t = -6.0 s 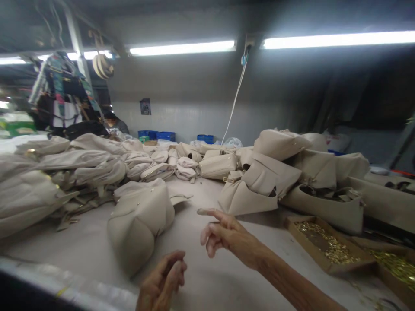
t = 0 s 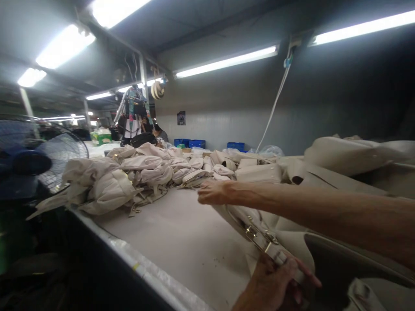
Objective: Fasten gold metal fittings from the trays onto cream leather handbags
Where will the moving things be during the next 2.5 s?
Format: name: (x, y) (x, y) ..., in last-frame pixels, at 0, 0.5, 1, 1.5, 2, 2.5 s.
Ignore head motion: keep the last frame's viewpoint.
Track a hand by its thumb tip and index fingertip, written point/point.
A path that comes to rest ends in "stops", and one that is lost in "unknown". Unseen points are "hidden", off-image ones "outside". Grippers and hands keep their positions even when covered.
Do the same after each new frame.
cream leather handbag with flap: (318, 272) (312, 279) outside outside outside outside
cream zippered inner pouch: hidden (214, 229) (210, 213) (274, 174) hidden hidden
left hand: (297, 255)/(312, 276) (296, 256)/(317, 274) (301, 262)/(315, 279) (298, 251)/(302, 260) (261, 227)/(267, 232) (242, 241)/(253, 242)

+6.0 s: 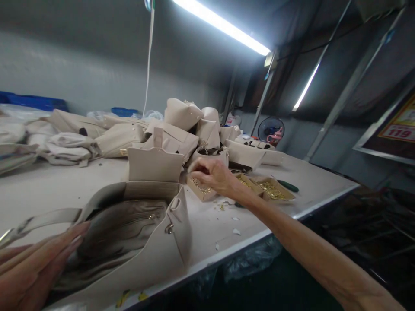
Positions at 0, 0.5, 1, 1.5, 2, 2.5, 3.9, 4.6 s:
cream leather handbag with flap: hidden hidden hidden (129, 243) (103, 257) (98, 259) (123, 242) (133, 246)
cream zippered inner pouch: (120, 238) (120, 238) (120, 238) (121, 230) (116, 237) (114, 235) (108, 245) (98, 253)
right hand: (191, 176)/(189, 176) (214, 198)/(217, 197) (215, 200)/(217, 199) (100, 230)/(100, 235) (35, 239)/(45, 237) (29, 238)/(44, 232) (49, 230)/(54, 235) (61, 230)/(63, 233)

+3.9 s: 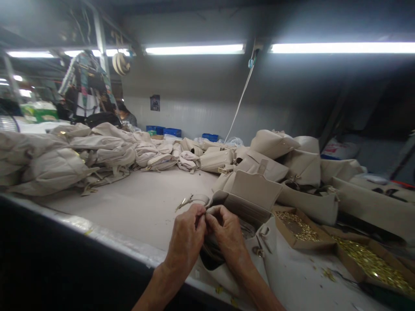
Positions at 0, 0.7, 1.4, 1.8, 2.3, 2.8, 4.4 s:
cream leather handbag with flap: (240, 246) (245, 255) (244, 252) (244, 242) (249, 242) (245, 241) (225, 241)
cream zippered inner pouch: (214, 242) (209, 244) (211, 231) (216, 224) (216, 219) (214, 226) (206, 225)
left hand: (202, 215)/(208, 215) (198, 221)/(205, 216) (203, 213)/(206, 210) (205, 203)/(204, 206) (210, 195)/(209, 205) (209, 200)/(207, 211) (208, 188)/(210, 188)
right hand: (206, 214)/(205, 218) (209, 217)/(209, 219) (216, 209)/(216, 211) (219, 205)/(218, 209) (221, 209)/(219, 212) (219, 211)/(217, 212) (320, 189)/(317, 189)

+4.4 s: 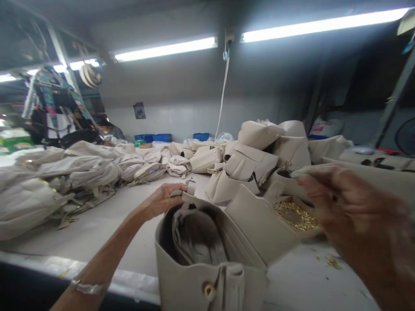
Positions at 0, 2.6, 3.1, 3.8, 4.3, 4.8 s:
cream leather handbag with flap: (214, 255) hidden hidden (216, 277) (207, 288) (203, 290)
small gold rivet: hidden hidden hidden (257, 213) (214, 239) (211, 241)
right hand: (303, 182)/(299, 182) (306, 220)/(302, 219) (284, 210)/(287, 212) (261, 213)/(260, 214) (216, 239)/(216, 242) (213, 241)/(213, 245)

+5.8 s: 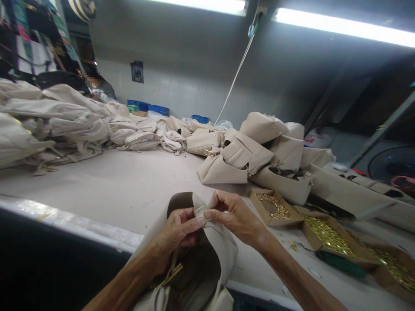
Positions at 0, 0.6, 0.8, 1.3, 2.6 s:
right hand: (204, 214)/(211, 216) (211, 206)/(209, 207) (203, 213)/(212, 217) (201, 209)/(213, 214) (207, 212)/(208, 212)

